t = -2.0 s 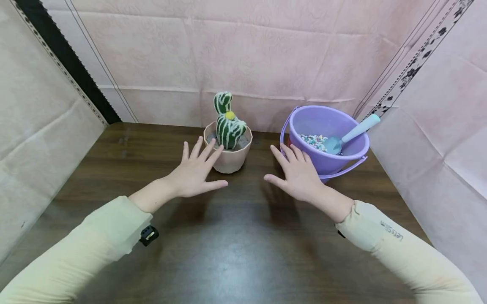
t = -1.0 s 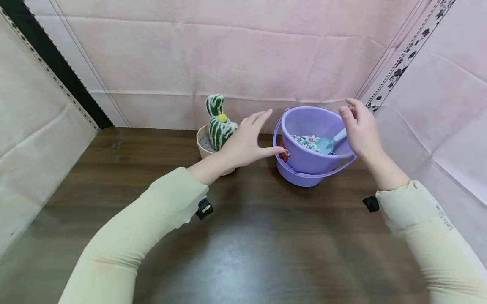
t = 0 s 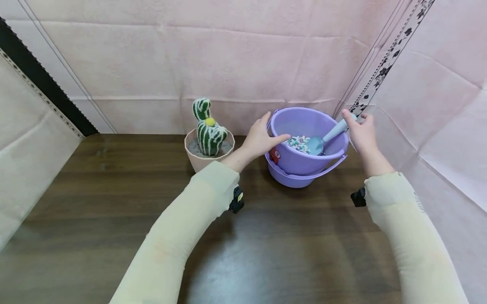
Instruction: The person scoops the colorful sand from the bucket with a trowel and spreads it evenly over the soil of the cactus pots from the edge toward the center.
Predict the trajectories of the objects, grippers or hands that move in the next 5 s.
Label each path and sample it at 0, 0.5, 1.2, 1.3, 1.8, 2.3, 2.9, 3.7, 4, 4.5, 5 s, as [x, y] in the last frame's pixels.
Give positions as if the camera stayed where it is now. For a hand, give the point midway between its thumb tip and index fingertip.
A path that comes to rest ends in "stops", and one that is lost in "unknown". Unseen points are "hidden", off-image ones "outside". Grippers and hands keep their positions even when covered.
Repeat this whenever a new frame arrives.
light blue trowel: [331, 135] [330, 135] [325, 134] [324, 133] [325, 134] [322, 135] [314, 132] [319, 127] [323, 126] [330, 127] [333, 125]
right hand: [354, 110] [349, 115] [331, 120] [329, 120] [332, 123] [330, 125] [328, 122] [335, 118] [342, 117] [349, 119] [353, 117]

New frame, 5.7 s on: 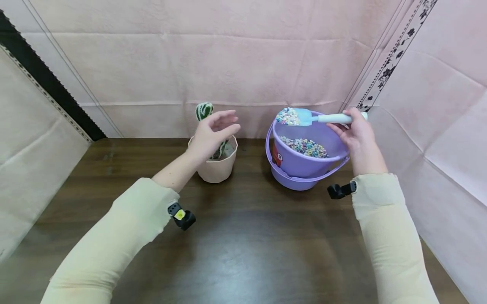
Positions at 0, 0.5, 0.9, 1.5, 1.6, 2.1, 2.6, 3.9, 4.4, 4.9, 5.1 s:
light blue trowel: [320, 118] [304, 116] [290, 119] [276, 124] [274, 125] [268, 126] [264, 127] [258, 125] [255, 120] stops
left hand: [235, 119] [187, 120] [180, 131] [192, 147] stops
right hand: [343, 110] [325, 108] [311, 112] [295, 115] [293, 115] [285, 115] [278, 114] [270, 110] [266, 106] stops

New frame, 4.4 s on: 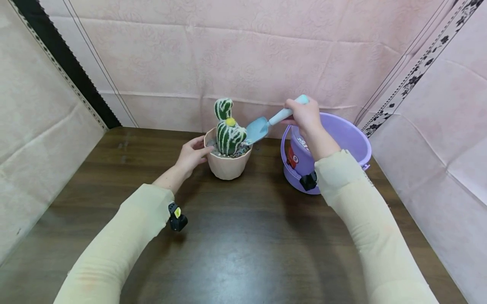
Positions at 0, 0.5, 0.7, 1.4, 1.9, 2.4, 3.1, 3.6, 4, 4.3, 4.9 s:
light blue trowel: [275, 120] [275, 120] [277, 119] [312, 111] [350, 107] [364, 115] [369, 129] [353, 143] [343, 146] stops
right hand: [288, 106] [287, 105] [290, 105] [333, 98] [373, 95] [388, 102] [386, 116] [364, 130] [349, 134] stops

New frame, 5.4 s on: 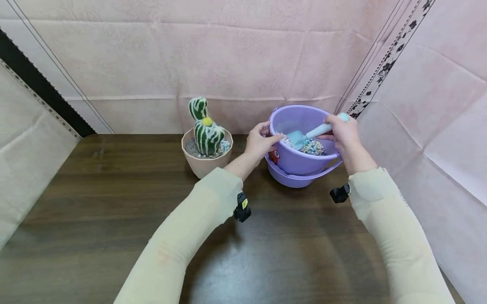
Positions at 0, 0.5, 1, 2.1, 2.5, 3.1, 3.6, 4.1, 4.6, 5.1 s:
light blue trowel: [313, 133] [313, 129] [315, 126] [329, 123] [332, 123] [326, 116] [310, 109] [297, 109] [291, 111] [287, 114]
left hand: [275, 129] [275, 128] [274, 128] [274, 129] [272, 132] [244, 126] [203, 121] [176, 128] [181, 142] [186, 142]
right hand: [328, 121] [331, 118] [335, 116] [351, 113] [354, 114] [348, 107] [332, 101] [317, 100] [312, 103] [308, 106]

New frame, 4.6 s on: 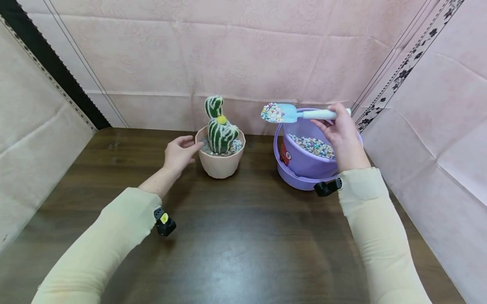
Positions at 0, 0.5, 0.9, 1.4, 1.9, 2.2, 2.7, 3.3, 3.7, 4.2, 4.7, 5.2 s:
light blue trowel: [305, 114] [301, 116] [298, 118] [293, 120] [290, 121] [287, 123] [283, 125] [277, 125] [276, 124] [275, 124] stops
right hand: [327, 107] [323, 109] [320, 110] [315, 111] [312, 112] [309, 113] [302, 114] [294, 112] [291, 111] [291, 109] stops

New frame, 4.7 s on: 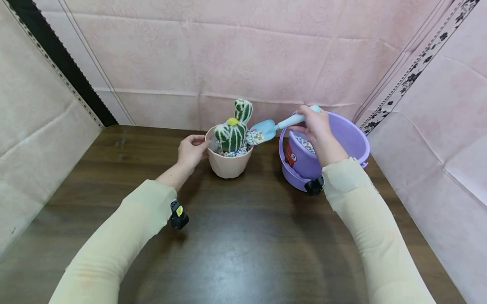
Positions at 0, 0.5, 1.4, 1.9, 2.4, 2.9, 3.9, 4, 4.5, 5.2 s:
light blue trowel: [282, 124] [282, 121] [278, 115] [279, 115] [295, 113] [334, 106] [353, 127] [352, 131] [342, 141] [338, 143]
left hand: [206, 140] [207, 141] [208, 138] [208, 138] [204, 135] [232, 141] [287, 130] [290, 130] [294, 131] [294, 132]
right hand: [299, 111] [297, 108] [289, 105] [291, 104] [313, 101] [355, 95] [367, 116] [365, 119] [350, 130] [344, 131]

